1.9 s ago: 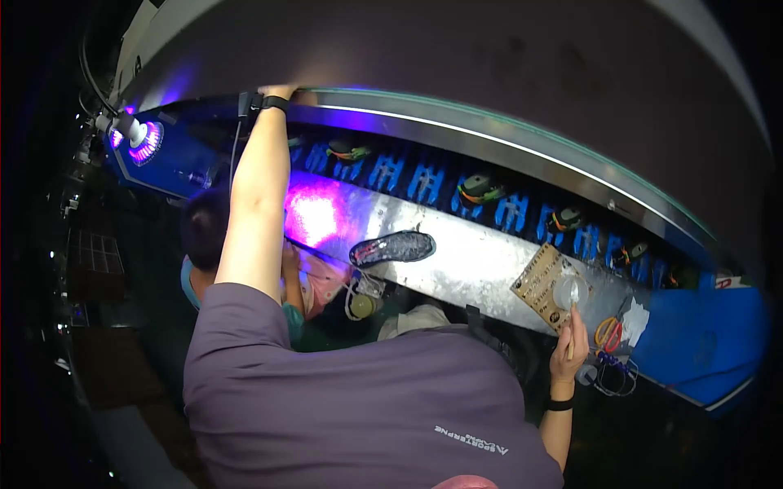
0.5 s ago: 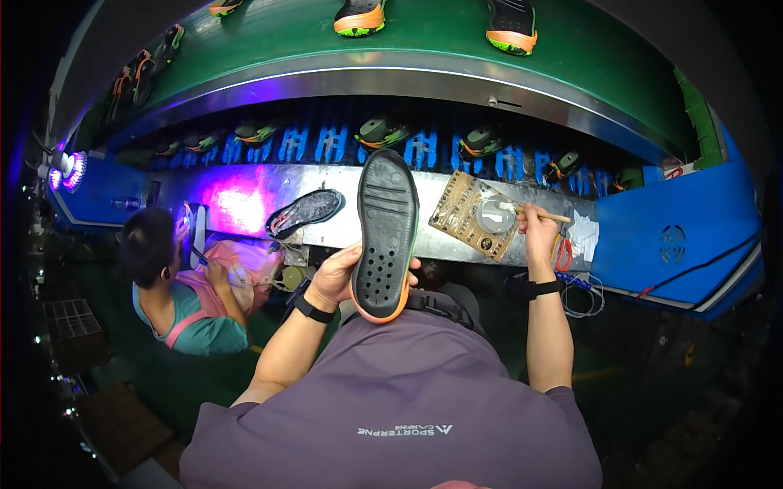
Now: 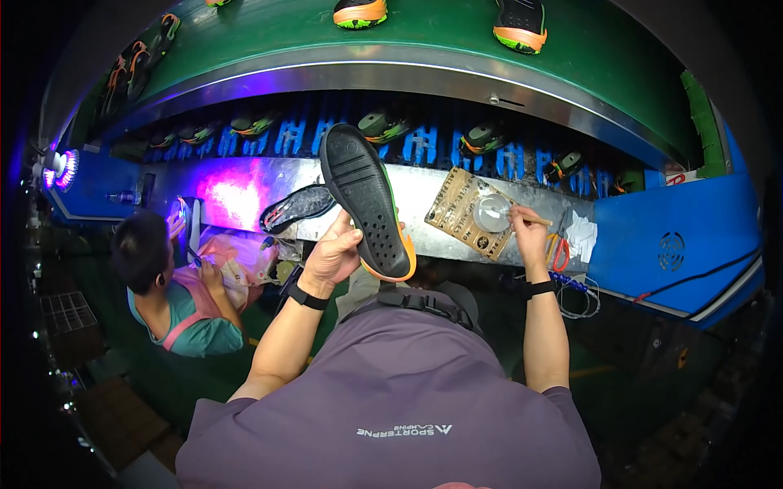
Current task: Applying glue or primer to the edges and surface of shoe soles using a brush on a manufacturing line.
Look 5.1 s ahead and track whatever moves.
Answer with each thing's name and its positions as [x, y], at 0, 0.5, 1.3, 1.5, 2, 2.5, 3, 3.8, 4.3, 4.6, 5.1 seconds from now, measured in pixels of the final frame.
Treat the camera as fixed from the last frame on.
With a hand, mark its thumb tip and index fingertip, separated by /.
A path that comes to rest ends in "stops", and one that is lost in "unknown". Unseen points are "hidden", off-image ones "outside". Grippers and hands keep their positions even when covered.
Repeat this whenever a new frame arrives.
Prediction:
wooden-handled glue brush: [521, 218] [511, 215] [494, 215] [483, 207] [477, 254] [479, 225] [478, 266] [471, 231] [474, 256] [499, 233] [502, 218]
black sole with orange heel: [367, 202] [377, 202] [405, 210] [409, 217] [399, 209] [399, 212] [388, 201] [390, 206] [380, 196] [387, 201] [380, 241]
left hand: [362, 234]/[376, 195] [366, 225]/[380, 199] [403, 248]/[397, 191] [405, 256]/[401, 197] [394, 246]/[391, 192] [390, 247]/[393, 199] [389, 245]/[381, 179] [382, 239]/[390, 190] [378, 238]/[373, 173] [377, 239]/[377, 181] [356, 285]/[386, 244]
right hand: [514, 213]/[511, 210] [507, 213]/[506, 210] [484, 212]/[479, 200] [473, 206]/[465, 195] [464, 252]/[457, 244] [470, 223]/[463, 212] [462, 270]/[455, 262] [456, 233]/[449, 223] [456, 261]/[447, 252] [481, 231]/[474, 223] [495, 215]/[496, 215]

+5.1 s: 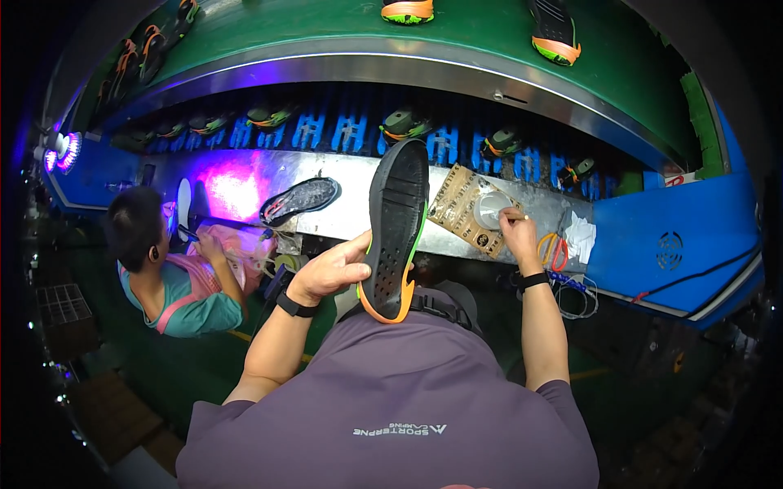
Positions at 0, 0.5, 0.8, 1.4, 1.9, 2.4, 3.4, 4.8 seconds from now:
wooden-handled glue brush: [509, 218] [506, 220] [519, 224] [520, 225] [520, 228] [515, 226] [509, 229] [495, 252]
black sole with orange heel: [396, 230] [381, 192] [377, 172] [376, 167] [382, 166] [378, 171] [350, 169] [398, 166]
left hand: [372, 273]/[400, 234] [369, 240]/[392, 214] [371, 222]/[391, 198] [377, 225]/[395, 197] [387, 230]/[402, 194] [383, 238]/[401, 197] [364, 235]/[378, 197] [410, 248]/[410, 187]
right hand: [502, 214]/[503, 214] [508, 215]/[508, 212] [511, 221]/[513, 215] [512, 223]/[513, 219] [511, 225]/[513, 220] [506, 225]/[508, 219] [499, 225]/[499, 219] [479, 251]/[473, 242]

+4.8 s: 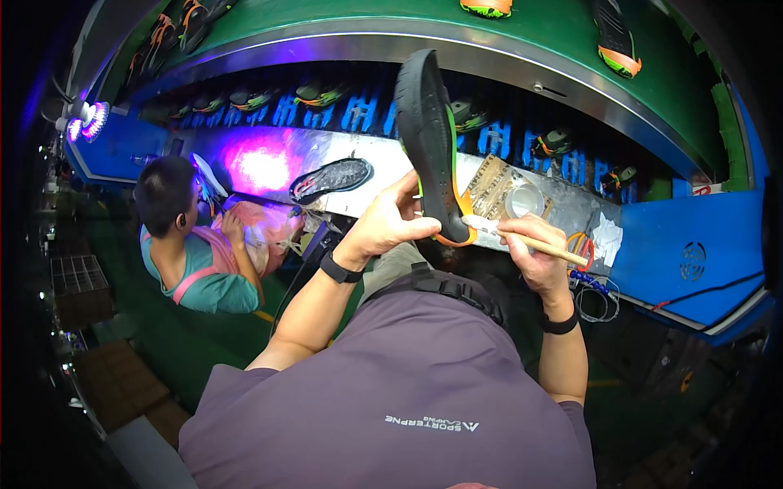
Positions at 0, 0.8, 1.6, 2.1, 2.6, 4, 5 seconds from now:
wooden-handled glue brush: [525, 240] [541, 245] [527, 254] [546, 245] [535, 231] [560, 224] [562, 221]
black sole with orange heel: [432, 147] [448, 240] [442, 228] [407, 58] hidden outside outside
black sole with orange heel: hidden hidden hidden hidden hidden [294, 98] [406, 226]
left hand: [441, 229]/[444, 168] [449, 246]/[460, 197] [443, 246]/[444, 196] [358, 102]/[416, 79] [311, 20]/[304, 22] [285, 87]/[310, 81] [393, 195]/[434, 204]
right hand: [509, 238]/[504, 228] [527, 238]/[520, 229] [508, 242]/[499, 237] [542, 241]/[533, 231] [520, 223]/[518, 214] [550, 215]/[547, 210] [553, 212]/[553, 206]

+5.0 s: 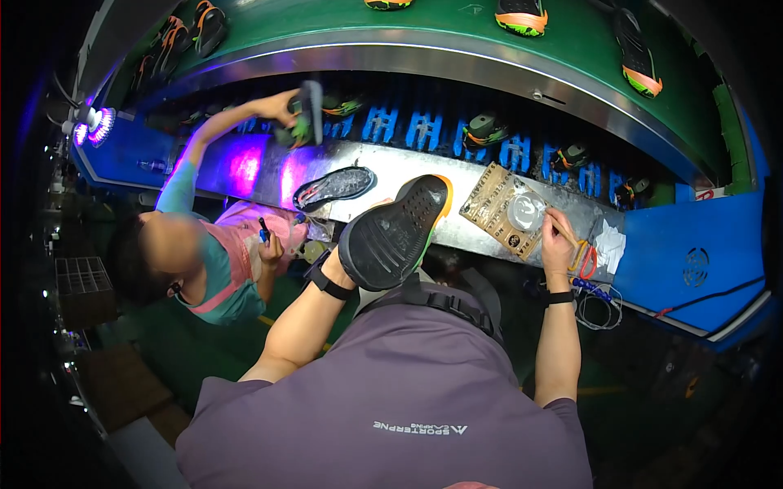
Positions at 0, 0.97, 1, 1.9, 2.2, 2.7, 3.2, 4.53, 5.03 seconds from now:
wooden-handled glue brush: [558, 227] [531, 232] [531, 231] [531, 239] [533, 226] [514, 258] [516, 261] [536, 219] [510, 213]
black sole with orange heel: [395, 232] [415, 247] [416, 249] [432, 251] [437, 251] [426, 232] [427, 230] hidden hidden
left hand: [382, 202]/[422, 210] [410, 232]/[431, 219] [412, 235]/[430, 218] [431, 217]/[453, 190] [435, 220]/[454, 182] [420, 201]/[436, 155] [421, 197]/[431, 152] [274, 7]/outside [209, 56]/[216, 62]
right hand: [548, 218]/[549, 212] [518, 235]/[513, 226] [517, 234]/[512, 226] [514, 237]/[509, 227] [517, 221]/[511, 209] [494, 255]/[488, 247] [498, 262]/[490, 253] [526, 212]/[520, 207] [499, 213]/[496, 208]

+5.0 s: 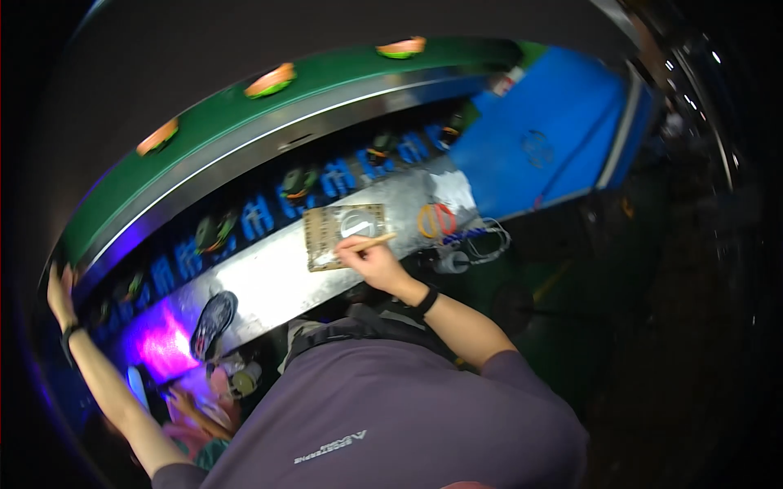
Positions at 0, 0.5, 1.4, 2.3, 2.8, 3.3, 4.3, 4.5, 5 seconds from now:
wooden-handled glue brush: [357, 247] [393, 232] [395, 215] [367, 242] [382, 274] [385, 278] [385, 234] [389, 224] [392, 225]
black sole with orange heel: hidden hidden [280, 297] [306, 287] [291, 281] [289, 284] [287, 299] [296, 312] [275, 287]
right hand: [347, 253]/[343, 251] [381, 236]/[380, 235] [388, 219]/[388, 219] [354, 248]/[344, 243] [370, 282]/[360, 279] [371, 292]/[363, 291] [371, 242]/[365, 238] [383, 227]/[384, 225] [387, 226]/[386, 223]

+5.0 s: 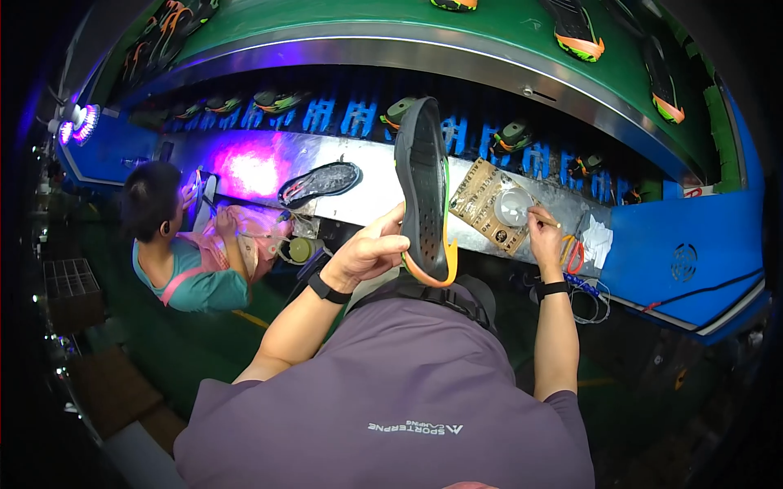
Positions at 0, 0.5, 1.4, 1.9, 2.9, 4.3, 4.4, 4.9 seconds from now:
wooden-handled glue brush: [536, 216] [530, 249] [507, 236] [507, 246] [498, 242] [521, 224] [516, 220] [549, 215]
black sole with orange heel: [425, 192] [429, 177] [430, 174] [409, 165] [404, 177] hidden hidden hidden
left hand: [408, 247]/[427, 201] [424, 239]/[425, 172] [420, 235]/[430, 173] [418, 243]/[419, 185] [414, 242]/[408, 181] [206, 113]/[204, 97] [211, 69]/[207, 56] [254, 41]/[247, 37]
right hand: [532, 214]/[532, 210] [513, 245]/[506, 237] [489, 234]/[482, 225] [488, 240]/[483, 234] [489, 238]/[480, 232] [502, 214]/[498, 209] [500, 213]/[497, 208] [538, 209]/[536, 207]

